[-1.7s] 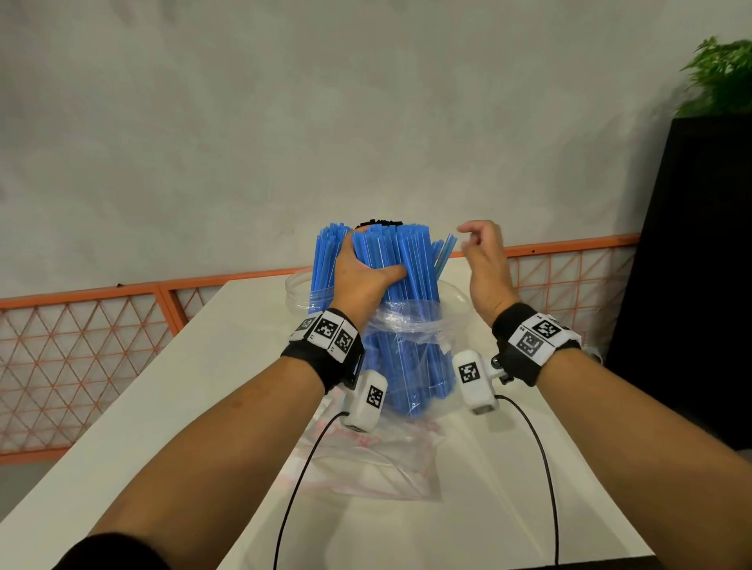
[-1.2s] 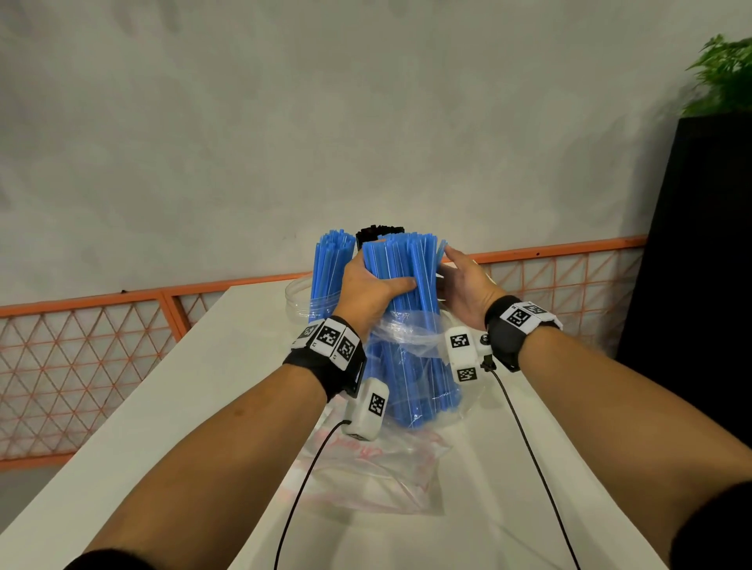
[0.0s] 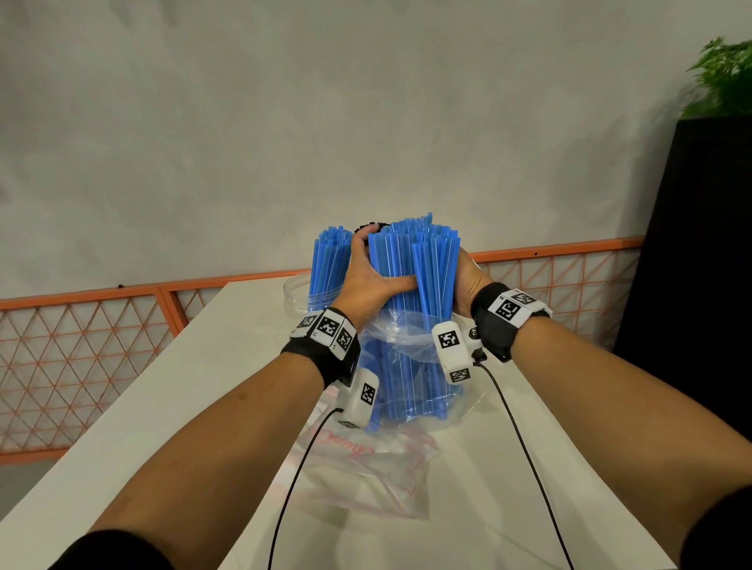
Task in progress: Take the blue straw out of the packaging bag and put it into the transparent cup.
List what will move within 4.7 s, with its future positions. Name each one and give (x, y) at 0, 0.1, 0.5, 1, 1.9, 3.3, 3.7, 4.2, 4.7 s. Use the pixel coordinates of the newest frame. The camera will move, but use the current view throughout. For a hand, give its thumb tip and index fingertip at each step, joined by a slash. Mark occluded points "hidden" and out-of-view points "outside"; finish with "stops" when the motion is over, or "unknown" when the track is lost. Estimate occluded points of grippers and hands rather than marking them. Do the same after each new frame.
bunch of blue straws: hidden hidden hidden hidden hidden hidden (380, 300) (342, 239) (345, 240)
left hand: (421, 283)/(386, 235) (422, 288)/(390, 247) (431, 287)/(400, 245) (429, 296)/(394, 244) (424, 273)/(404, 246) (398, 263)/(388, 256) (387, 244)/(379, 252) (337, 170)/(335, 175) (338, 166)/(336, 173)
right hand: (421, 236)/(400, 249) (420, 243)/(401, 254) (425, 241)/(407, 251) (431, 246)/(416, 255) (426, 232)/(403, 228) (437, 230)/(419, 238) stops

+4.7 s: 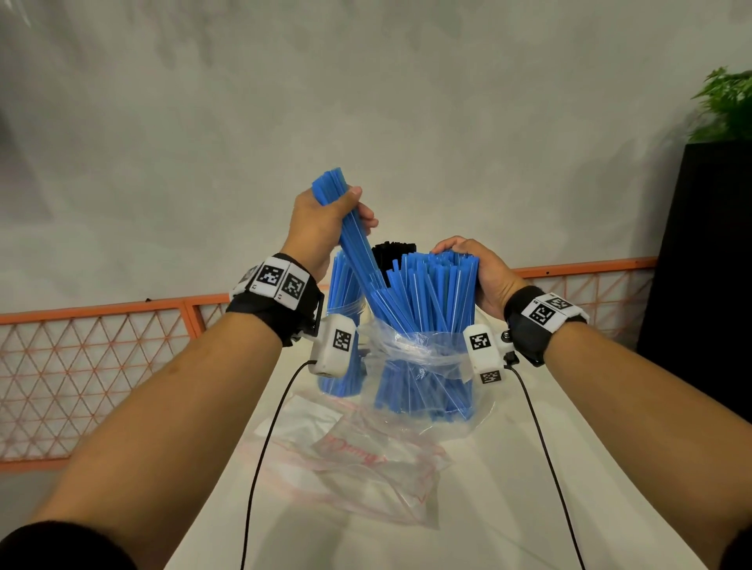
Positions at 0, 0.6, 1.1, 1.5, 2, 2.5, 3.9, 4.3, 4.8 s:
bunch of blue straws: (362, 257) (310, 209) (309, 272) (326, 352) (323, 347) (297, 243) hidden hidden hidden
left hand: (357, 191)/(355, 197) (289, 133)/(290, 140) (306, 190)/(306, 196) (342, 291)/(338, 300) (345, 319)/(337, 335) (319, 223)/(316, 235) (422, 303)/(395, 269) (415, 283)/(406, 276) (409, 284)/(410, 279)

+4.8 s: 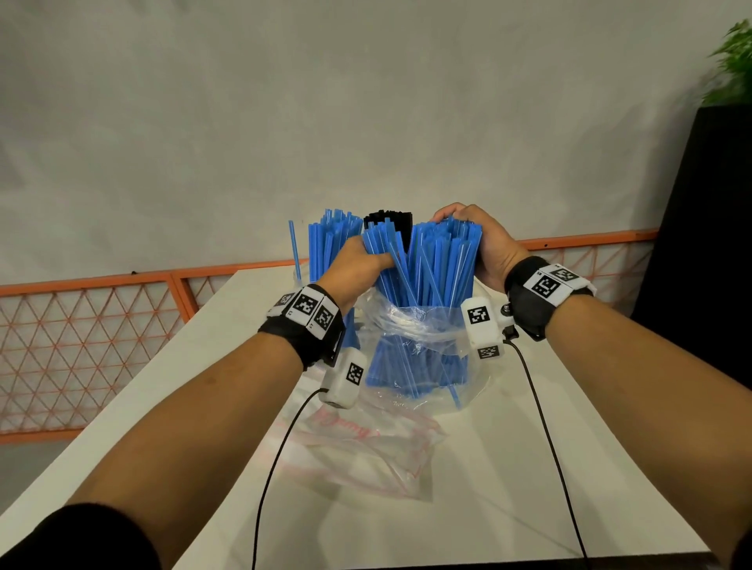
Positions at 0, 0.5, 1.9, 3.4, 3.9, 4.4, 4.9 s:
bunch of blue straws: (402, 301) (365, 232) (325, 314) (319, 275) hidden hidden hidden
left hand: (404, 255)/(406, 250) (358, 176)/(361, 174) (348, 267)/(343, 273) (318, 227)/(321, 210) (362, 222)/(352, 218) (425, 273)/(376, 226) (426, 272)/(398, 233)

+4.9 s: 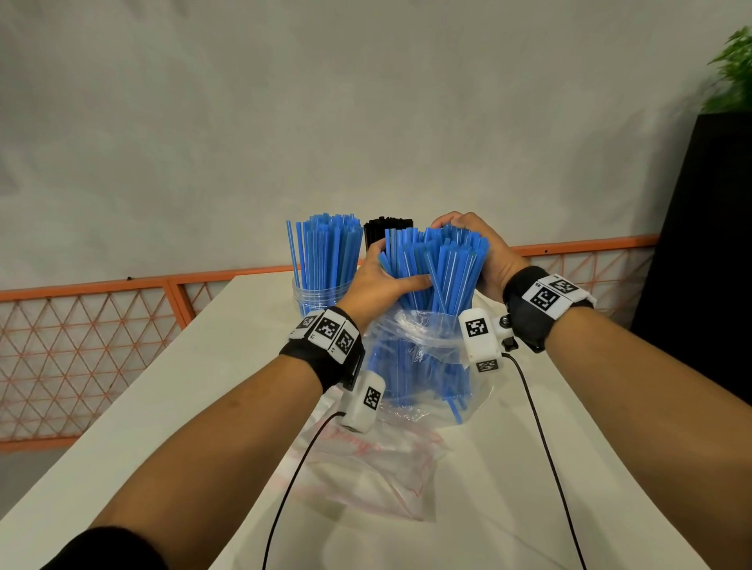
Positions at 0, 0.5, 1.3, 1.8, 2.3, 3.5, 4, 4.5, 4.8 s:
bunch of blue straws: hidden hidden hidden hidden hidden hidden (385, 316) (355, 225) (373, 263)
left hand: (428, 281)/(399, 241) (429, 283)/(415, 259) (430, 275)/(419, 255) (418, 265)/(394, 242) (418, 267)/(400, 245) (409, 267)/(397, 244) (399, 282)/(396, 274) (363, 180)/(359, 182) (389, 223)/(389, 227)
right hand: (449, 220)/(434, 233) (444, 223)/(434, 235) (456, 208)/(419, 245) (479, 259)/(458, 223) (418, 304)/(487, 226) (425, 267)/(434, 245) (420, 265)/(427, 244) stops

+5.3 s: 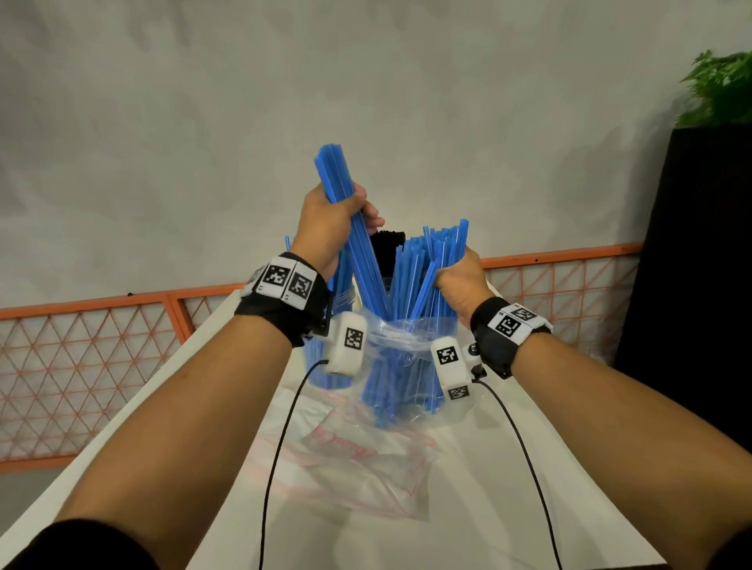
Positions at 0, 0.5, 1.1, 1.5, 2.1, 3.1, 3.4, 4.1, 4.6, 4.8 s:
bunch of blue straws: (357, 239) (306, 195) (323, 335) (316, 334) (273, 211) hidden hidden hidden hidden hidden
left hand: (359, 196)/(361, 196) (302, 149)/(304, 144) (349, 297)/(336, 307) (343, 309)/(334, 316) (300, 191)/(292, 212) (348, 207)/(351, 191) (342, 228)/(345, 200) (437, 294)/(409, 250) (406, 264)/(403, 261) (406, 281)/(402, 270)

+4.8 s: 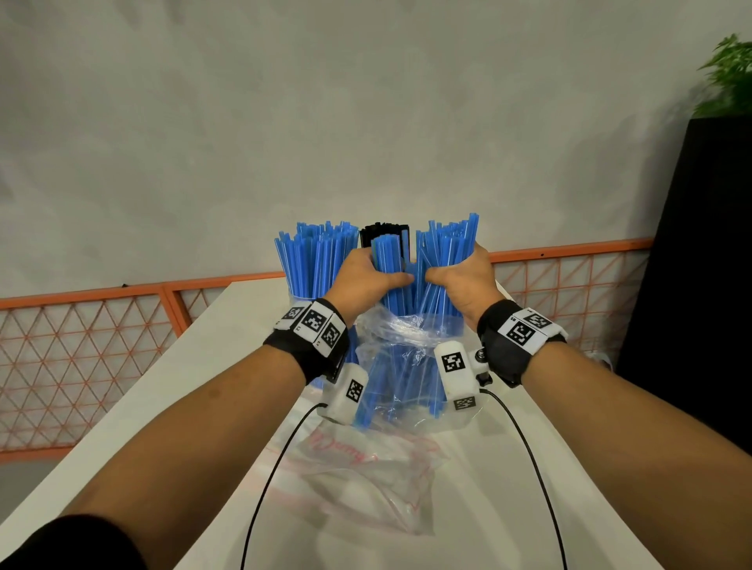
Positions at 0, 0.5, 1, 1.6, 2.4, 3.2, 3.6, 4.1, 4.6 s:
bunch of blue straws: (396, 313) (384, 279) (343, 217) (301, 256) (311, 331) (297, 239) (314, 290) hidden hidden
left hand: (411, 278)/(407, 266) (389, 240)/(392, 245) (333, 163)/(338, 159) (297, 198)/(299, 193) (342, 311)/(328, 335) (321, 219)/(318, 239) (327, 229)/(313, 226) (360, 223)/(354, 206) (413, 265)/(390, 241)

